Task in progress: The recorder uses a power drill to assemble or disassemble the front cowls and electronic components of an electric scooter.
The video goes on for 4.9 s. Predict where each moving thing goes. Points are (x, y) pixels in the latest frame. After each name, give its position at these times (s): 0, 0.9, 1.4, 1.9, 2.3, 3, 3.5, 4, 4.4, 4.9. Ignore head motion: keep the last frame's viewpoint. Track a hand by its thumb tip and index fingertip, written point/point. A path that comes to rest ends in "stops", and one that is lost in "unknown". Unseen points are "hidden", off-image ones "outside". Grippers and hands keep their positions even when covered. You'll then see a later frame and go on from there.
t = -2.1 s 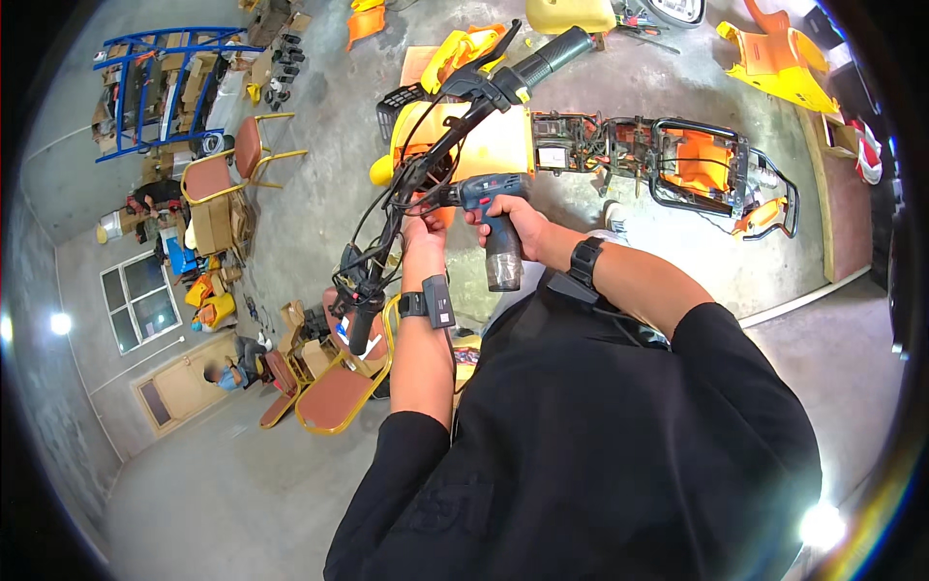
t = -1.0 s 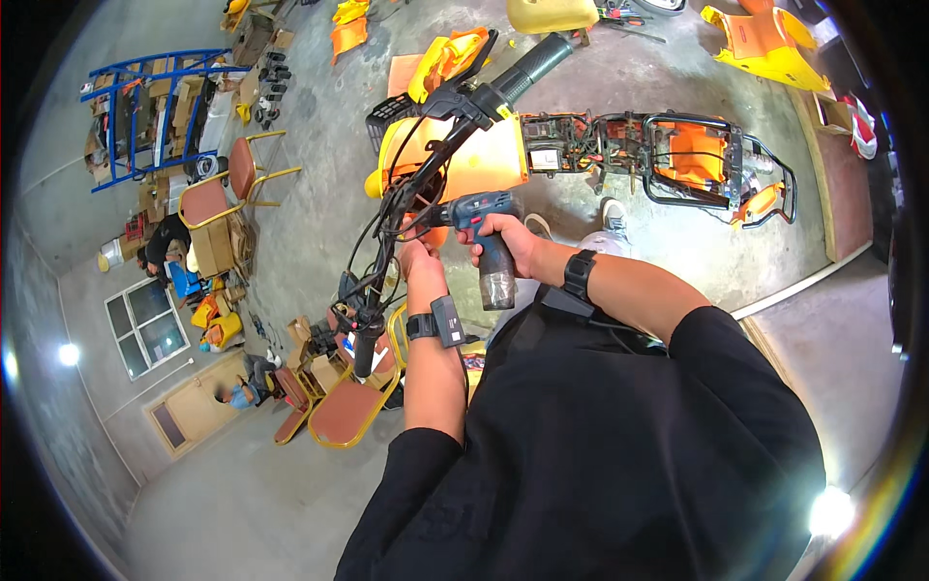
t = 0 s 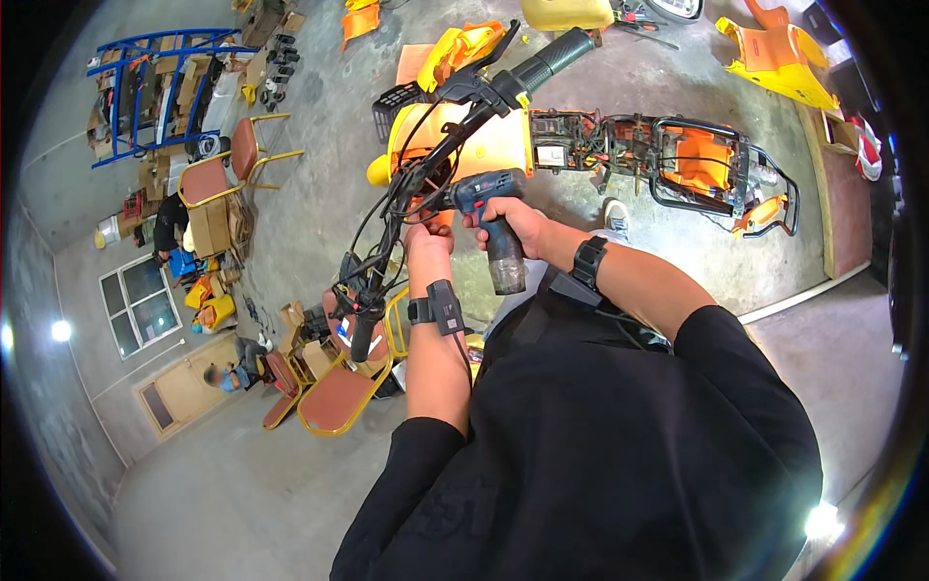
left hand: (413, 210)/(418, 218) (411, 202)/(422, 208) (419, 215)/(414, 213) (431, 212)/(423, 205) (426, 213)/(422, 206) (440, 211)/(429, 205) (433, 215)/(421, 204) (433, 218)/(425, 209) (408, 220)/(392, 224) (409, 213)/(411, 214)

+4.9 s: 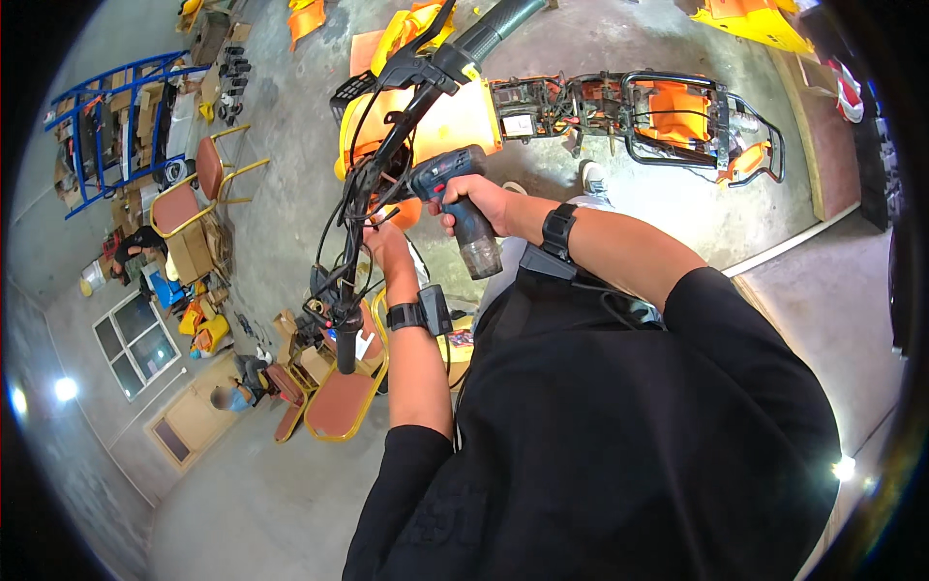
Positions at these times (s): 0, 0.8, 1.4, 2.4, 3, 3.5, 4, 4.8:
left hand: (376, 210)/(378, 210) (383, 221)/(380, 211) (378, 207)/(384, 210) (394, 216)/(398, 214) (410, 193)/(408, 185) (412, 194)/(412, 190) (415, 198)/(415, 195) (396, 204)/(383, 193)
right hand: (446, 200)/(432, 204) (444, 206)/(437, 210) (444, 206)/(434, 212) (444, 198)/(436, 206) (456, 178)/(442, 189) (452, 180)/(438, 186) (456, 179)/(446, 184) (450, 186)/(434, 197)

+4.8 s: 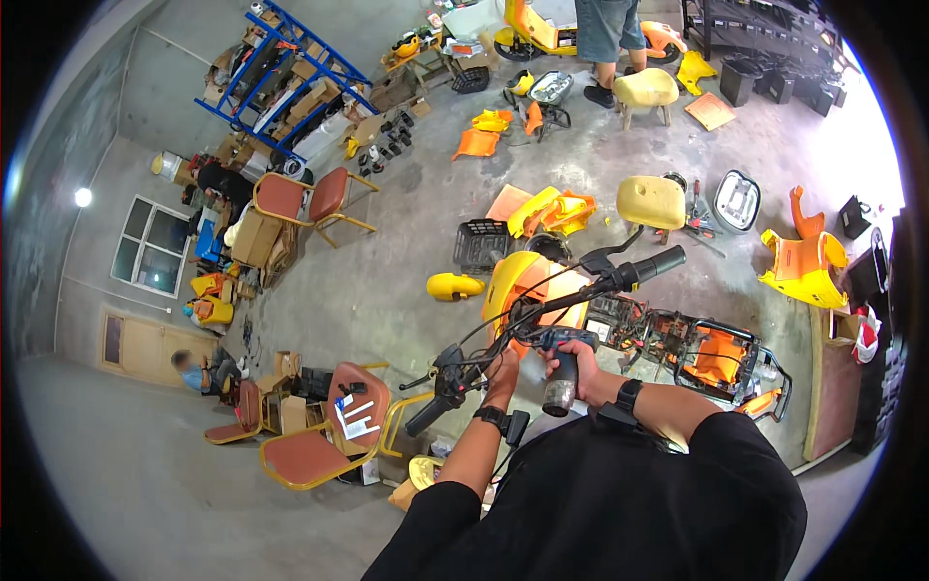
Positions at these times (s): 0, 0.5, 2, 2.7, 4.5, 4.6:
blue cordless power drill: (563, 359) (560, 358) (730, 534) (744, 494) stops
left hand: (505, 340)/(498, 326) (492, 336)/(488, 338) (516, 334)/(481, 324) (522, 340)/(490, 329) (413, 405)/(400, 398) (411, 404)/(398, 397)
right hand: (561, 348)/(543, 350) (558, 349)/(547, 350) (728, 531)/(723, 532) (743, 492)/(740, 492) (737, 500)/(741, 501) (736, 501)/(741, 502)

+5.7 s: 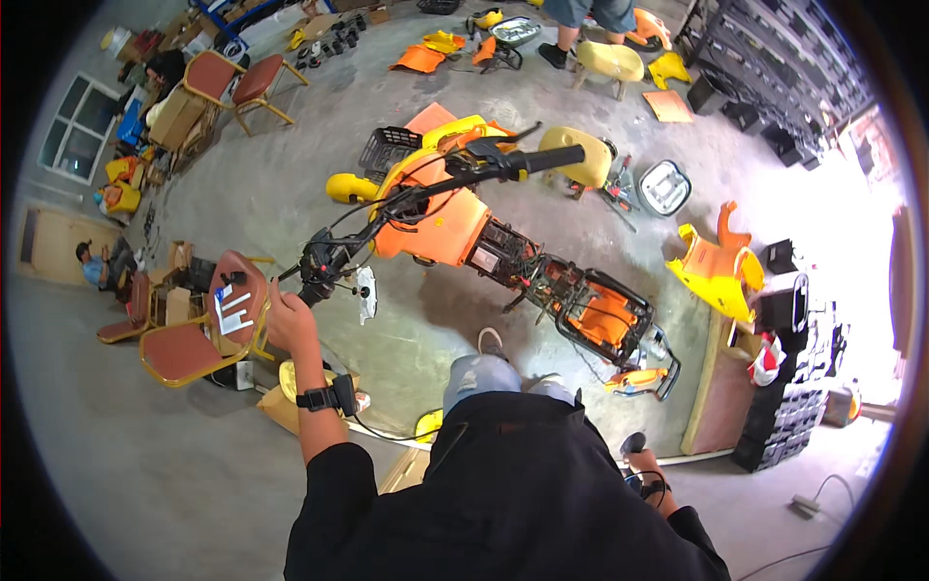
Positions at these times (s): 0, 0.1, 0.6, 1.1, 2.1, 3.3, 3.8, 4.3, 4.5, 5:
blue cordless power drill: (634, 453) (633, 446) (642, 356) (660, 305) (672, 153) (475, 73) (454, 103) (476, 131) (511, 165) (523, 185)
left hand: (283, 293)/(274, 280) (285, 296)/(276, 279) (301, 301)/(287, 288) (331, 340)/(312, 327) (370, 390)/(377, 379) (500, 302)/(498, 317) (641, 192)/(626, 206) (592, 216)/(589, 224) (577, 212)/(575, 220) (587, 146)/(564, 164)
right hand: (624, 458)/(628, 463) (622, 454)/(630, 458) (628, 375)/(640, 379) (653, 318)/(660, 321) (675, 155)/(676, 153) (482, 69)/(483, 66) (462, 94)/(455, 96) (487, 124)/(478, 126) (523, 160)/(522, 160) (525, 194)/(528, 194)

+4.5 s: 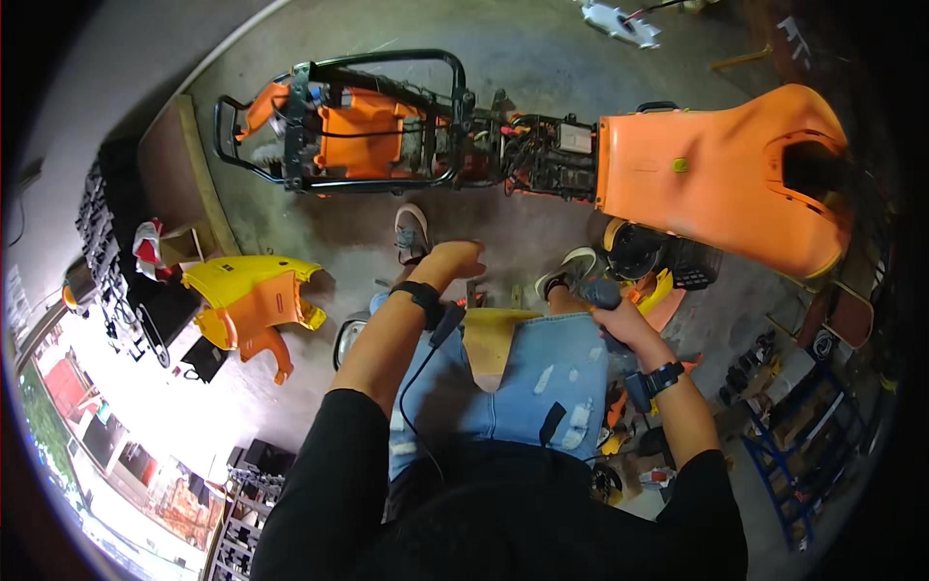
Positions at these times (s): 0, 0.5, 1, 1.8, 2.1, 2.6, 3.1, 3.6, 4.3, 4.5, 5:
blue cordless power drill: (602, 299) (561, 268) (581, 248) (577, 222) (561, 239) (534, 160) (540, 190) (546, 206) stops
yellow plastic collar cover: hidden hidden hidden hidden hidden hidden hidden hidden hidden (666, 307) (598, 256)
small yellow stool: (493, 340) (495, 342) (502, 335) (519, 296) (519, 296) hidden hidden hidden hidden hidden hidden
left hand: (479, 272)/(475, 259) (488, 361)/(506, 323) (488, 350)/(504, 317) (501, 269)/(502, 252) (508, 235)/(500, 231) (509, 207)/(502, 194) (503, 208)/(498, 193) (509, 242)/(512, 218) (530, 226)/(531, 204) (558, 249)/(576, 222) (593, 277)/(597, 262)
right hand: (594, 315)/(594, 314) (557, 263)/(551, 266) (575, 250)/(566, 252) (565, 222)/(561, 225) (546, 238)/(544, 237) (537, 174)/(555, 142) (556, 196)/(562, 176) (618, 318)/(629, 313) (632, 312)/(639, 310) (663, 313)/(673, 313) (585, 283)/(603, 270)

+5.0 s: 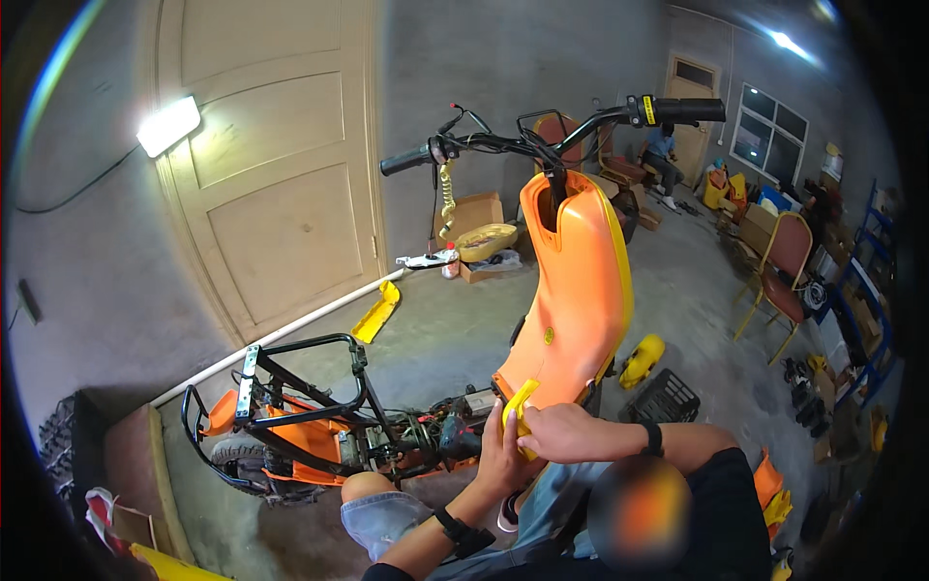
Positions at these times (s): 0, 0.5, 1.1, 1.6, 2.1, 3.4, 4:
yellow plastic collar cover: (520, 415) (499, 325) (548, 205) (554, 197) (554, 195) (549, 201) (547, 202)
left hand: (547, 452)/(514, 411) (513, 353)/(457, 318) (558, 228)/(508, 195) (554, 217)/(515, 186) (540, 208)/(518, 191) (529, 219)/(534, 206) (410, 322)/(405, 314)
right hand: (526, 441)/(535, 424) (587, 272)/(609, 231) (581, 267)/(622, 232) stops

